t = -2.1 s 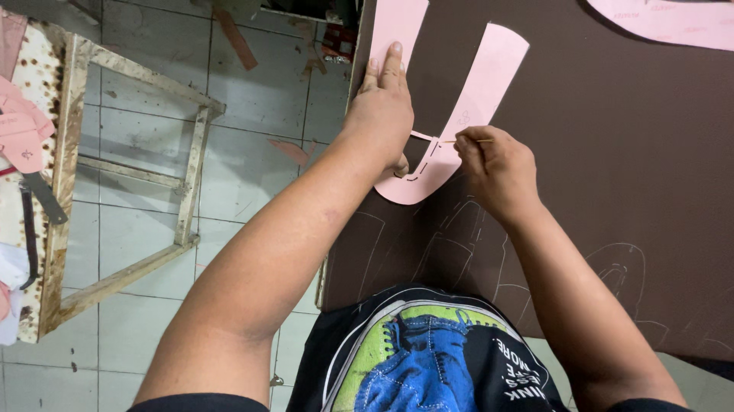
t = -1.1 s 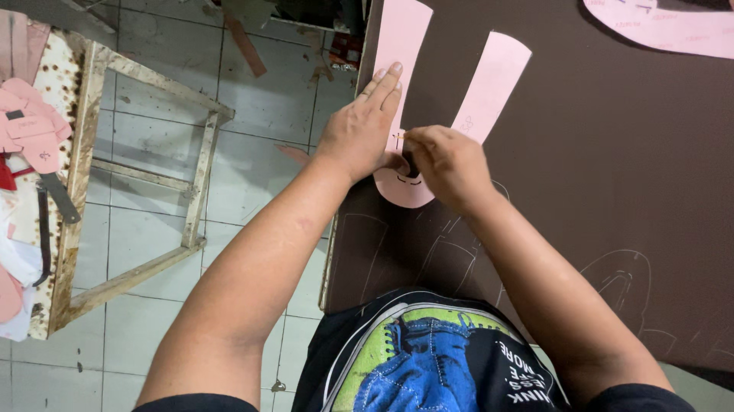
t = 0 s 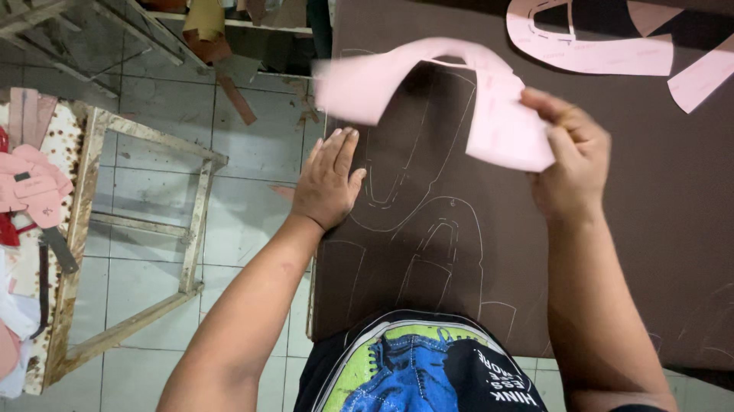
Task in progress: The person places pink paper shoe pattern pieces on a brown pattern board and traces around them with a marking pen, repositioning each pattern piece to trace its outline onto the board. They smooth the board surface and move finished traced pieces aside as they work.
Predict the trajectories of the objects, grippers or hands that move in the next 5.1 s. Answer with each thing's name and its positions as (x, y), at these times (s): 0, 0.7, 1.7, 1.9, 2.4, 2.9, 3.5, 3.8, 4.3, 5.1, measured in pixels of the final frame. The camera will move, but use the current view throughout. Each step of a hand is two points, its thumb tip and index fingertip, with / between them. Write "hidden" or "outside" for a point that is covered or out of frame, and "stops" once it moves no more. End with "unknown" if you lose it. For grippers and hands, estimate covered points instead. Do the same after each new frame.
pink U-shaped shoe pattern with notch: (498, 97) (484, 97) (489, 100) (489, 100) (488, 100) (482, 104) (481, 104) (479, 104) (483, 106) (485, 104)
thin yellow marking pen: (497, 127) (520, 124) (521, 125) (522, 126) (517, 131) (556, 69) (538, 89) (530, 99) (516, 115) (519, 115)
pink U-shaped shoe pattern: (587, 56) (587, 56) (587, 56) (587, 56) (587, 56) (611, 58) (589, 98) (638, 109) stops
left hand: (365, 172)/(354, 134) (379, 164)/(367, 134) (362, 161)/(359, 141) (373, 163)/(369, 144) (371, 165)/(368, 146) (373, 170)/(375, 147) (396, 174)/(378, 146) (394, 173)/(376, 142) (392, 170)/(374, 138) (352, 158)/(366, 134)
right hand: (535, 124)/(522, 109) (491, 123)/(500, 117) (495, 126)/(505, 128) (495, 126)/(504, 127) (489, 135)/(505, 134) (523, 67)/(558, 37) (553, 106)/(601, 86) (541, 106)/(560, 96) (488, 118)/(492, 127) (496, 115)/(502, 121)

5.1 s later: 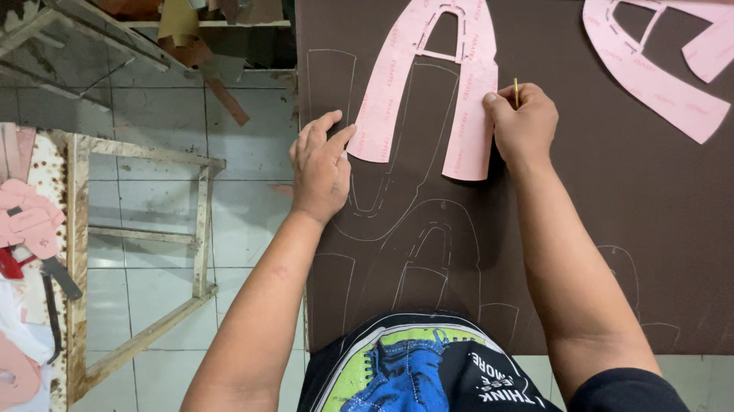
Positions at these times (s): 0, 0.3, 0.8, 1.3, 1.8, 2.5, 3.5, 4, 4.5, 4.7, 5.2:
pink U-shaped shoe pattern with notch: (477, 86) (479, 85) (478, 84) (479, 86) (477, 84) (479, 85) (495, 86) (491, 96) (490, 88) stops
thin yellow marking pen: (516, 93) (519, 90) (520, 90) (521, 92) (518, 94) (512, 95) hidden hidden hidden (507, 36) (501, 156)
left hand: (341, 157)/(353, 131) (338, 155)/(354, 132) (348, 156)/(355, 132) (365, 165)/(354, 132) (363, 164)/(354, 133) (433, 153)/(400, 119) (461, 160)/(450, 124) (463, 163)/(470, 102) (465, 165)/(474, 101) (467, 168)/(474, 100) (456, 164)/(467, 100)
right hand: (491, 95)/(498, 101) (494, 93)/(499, 100) (493, 94)/(498, 99) (493, 95)/(499, 102) (493, 95)/(499, 103) (487, 96)/(500, 104) (361, 140)/(363, 133) outside/(404, 0) unknown

